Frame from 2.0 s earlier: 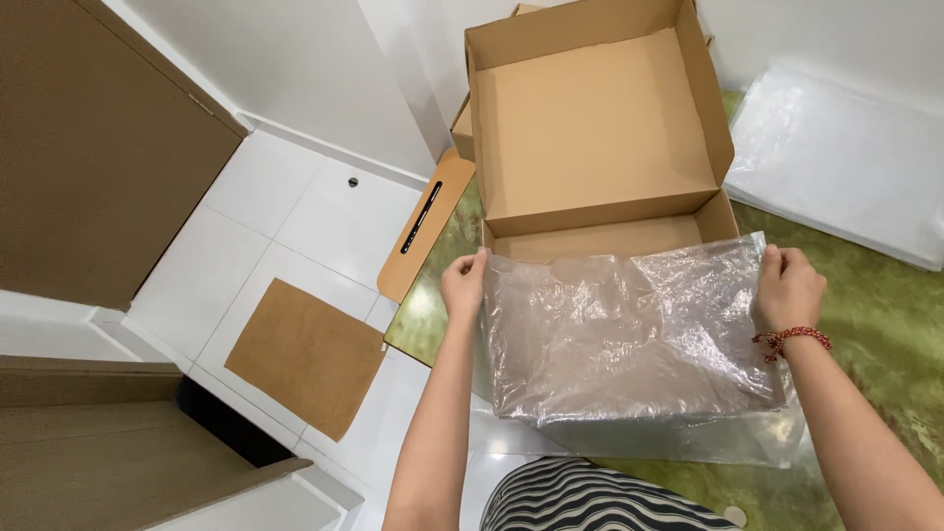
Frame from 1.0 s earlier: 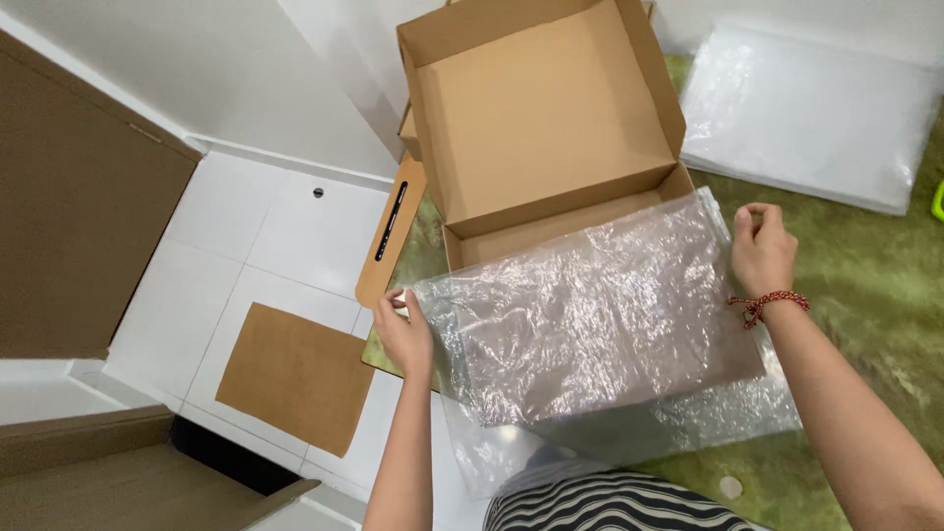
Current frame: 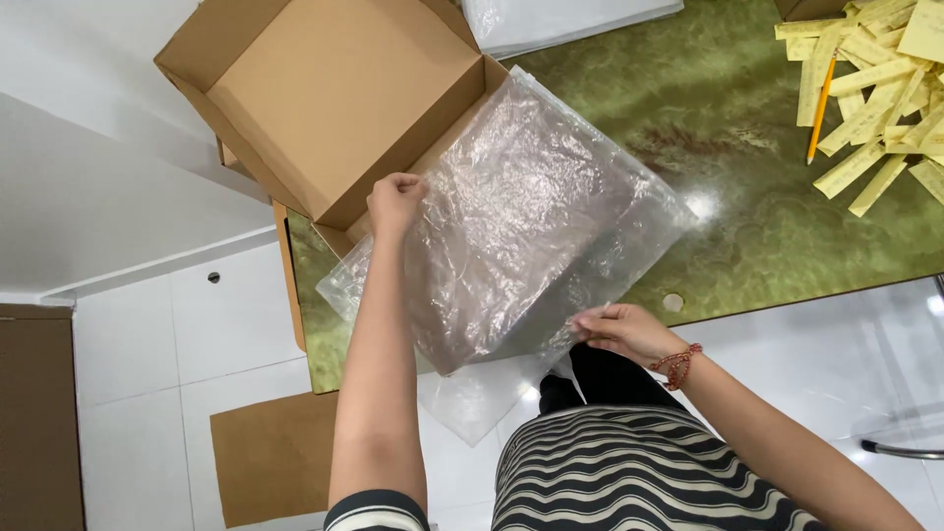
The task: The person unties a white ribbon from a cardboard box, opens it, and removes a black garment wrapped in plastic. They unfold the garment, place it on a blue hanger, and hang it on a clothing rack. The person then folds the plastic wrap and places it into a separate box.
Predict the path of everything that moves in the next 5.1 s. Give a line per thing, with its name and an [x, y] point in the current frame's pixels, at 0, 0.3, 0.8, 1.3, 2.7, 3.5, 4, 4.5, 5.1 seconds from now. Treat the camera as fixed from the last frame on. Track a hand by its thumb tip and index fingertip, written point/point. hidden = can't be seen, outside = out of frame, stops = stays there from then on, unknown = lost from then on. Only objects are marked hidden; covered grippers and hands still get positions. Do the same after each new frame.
clear plastic bag: [506, 248] [538, 234] [599, 201] [560, 184] [545, 225] [548, 225] [548, 225] [560, 200] [624, 114]
left hand: [426, 189]/[420, 181] [441, 168]/[437, 171] [406, 122]/[407, 137] [402, 159]/[361, 118] [454, 273]/[441, 258] [449, 275]/[453, 273] [460, 285]/[462, 288] [436, 269]/[441, 265] [480, 140]/[485, 142]
right hand: [580, 320]/[573, 315] [691, 236]/[685, 232] [797, 141]/[780, 157] [697, 111]/[693, 82] [644, 238]/[651, 194] [660, 193]/[661, 188] [653, 180]/[659, 181] [706, 181]/[700, 185] [768, 97]/[758, 116]

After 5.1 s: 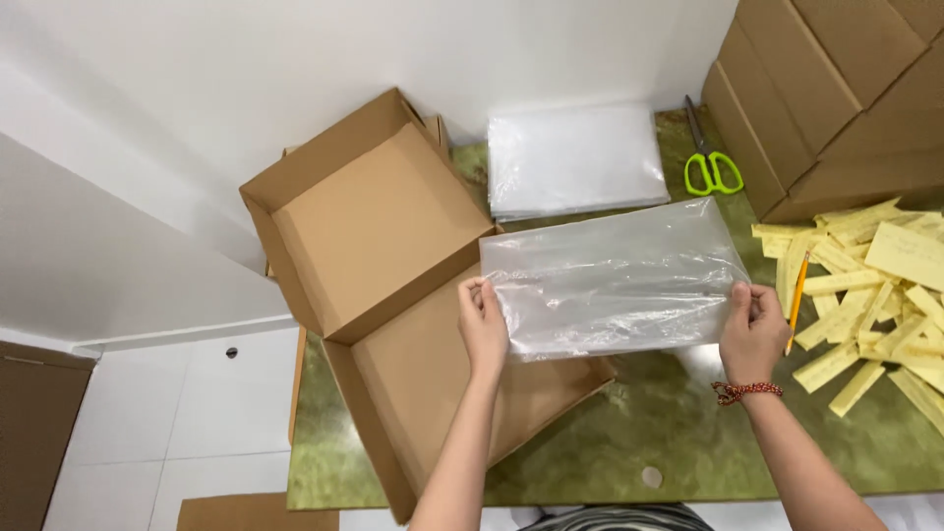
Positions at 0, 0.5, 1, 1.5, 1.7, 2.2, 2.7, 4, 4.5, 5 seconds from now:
clear plastic bag: [612, 280] [608, 114] [584, 120] [580, 129] [579, 127] [580, 127] [580, 127] [583, 127] [580, 130] [573, 152]
left hand: [484, 286]/[488, 286] [502, 116]/[488, 107] [522, 132]/[500, 103] [554, 131]/[552, 105] [554, 130]/[553, 107] [570, 134]/[550, 113] [556, 128]/[550, 117] [573, 177]/[555, 160] [568, 181]/[545, 166] [387, 310]/[365, 291]
right hand: [742, 283]/[736, 296] [708, 134]/[704, 147] [642, 129]/[654, 105] [588, 117]/[593, 100] [584, 121]/[592, 101] [574, 128]/[590, 101] [582, 126]/[596, 103] [584, 162]/[590, 146] [582, 164]/[591, 148] [486, 155]/[497, 184]

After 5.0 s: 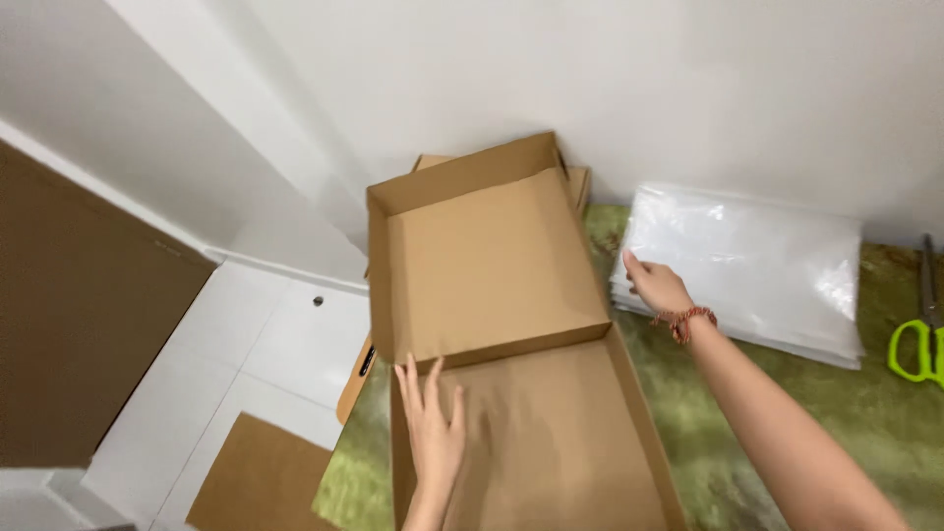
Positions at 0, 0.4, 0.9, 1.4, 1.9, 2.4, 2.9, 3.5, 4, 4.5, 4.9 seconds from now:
plain brown cardboard box with hinged lid: [509, 342] [505, 354] [508, 354] [541, 384] [551, 427] [564, 478] [547, 497] [541, 522] [556, 530] outside outside
left hand: [458, 389]/[442, 360] [398, 476]/[390, 452] [395, 470]/[395, 452] [392, 459]/[396, 443] [412, 438]/[416, 416] [394, 489]/[410, 478] outside/[400, 508] outside/[404, 528] outside/[414, 529] outside/[426, 526] outside
right hand: [625, 250]/[624, 278] [582, 242]/[591, 260] [614, 295]/[621, 306] [649, 357]/[650, 359] [717, 435]/[723, 430] outside outside outside outside outside outside

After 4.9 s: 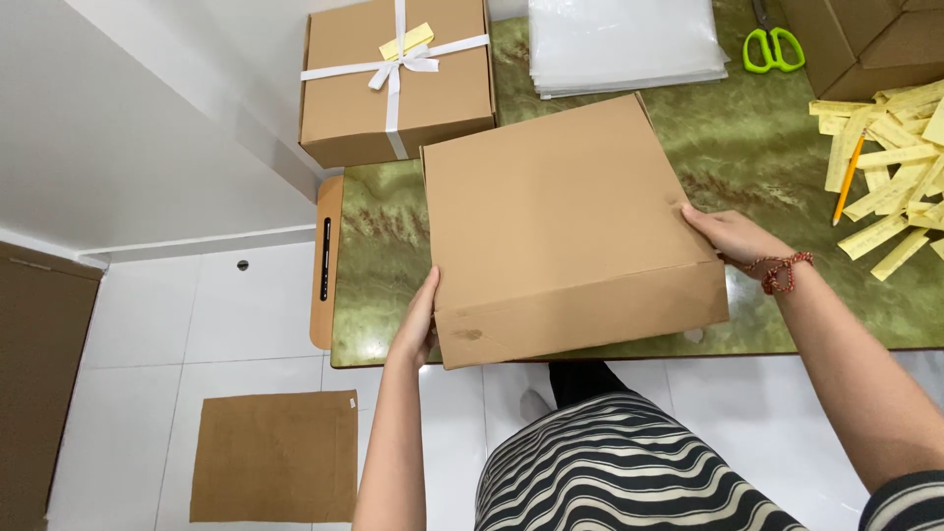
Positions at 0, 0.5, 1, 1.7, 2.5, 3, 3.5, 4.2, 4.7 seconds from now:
plain brown cardboard box with hinged lid: [568, 229] [569, 185] [540, 112] [536, 117] [538, 125] [540, 134] [532, 135] [573, 184] [640, 121]
left hand: [435, 268]/[456, 281] [346, 218]/[387, 212] [344, 153]/[356, 176] [325, 117]/[332, 162] [341, 157]/[348, 147] [333, 136]/[303, 106] [358, 165]/[352, 153] [362, 201]/[367, 176] [474, 171]/[446, 123]
right hand: [682, 208]/[673, 238] [773, 110]/[700, 136] [701, 27]/[719, 79] outside/[721, 16] [714, 37]/[724, 41] outside [692, 45]/[705, 38] [748, 137]/[743, 109] outside

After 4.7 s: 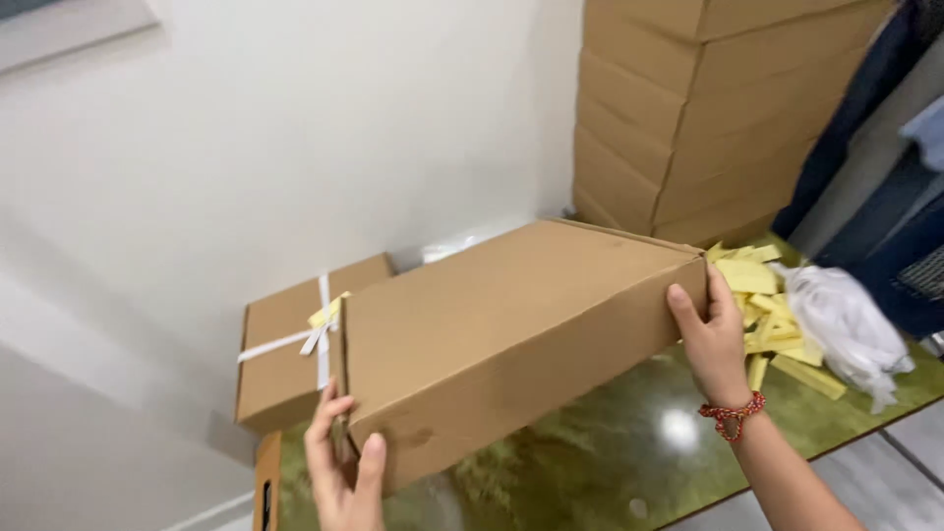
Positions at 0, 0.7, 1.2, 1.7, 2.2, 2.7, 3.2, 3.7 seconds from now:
plain brown cardboard box with hinged lid: [519, 339] outside outside outside outside stops
left hand: [377, 440]/[353, 407] outside outside unknown
right hand: [676, 290]/[685, 259] outside outside outside outside outside [747, 62]/[768, 7] [590, 168]/[598, 127]

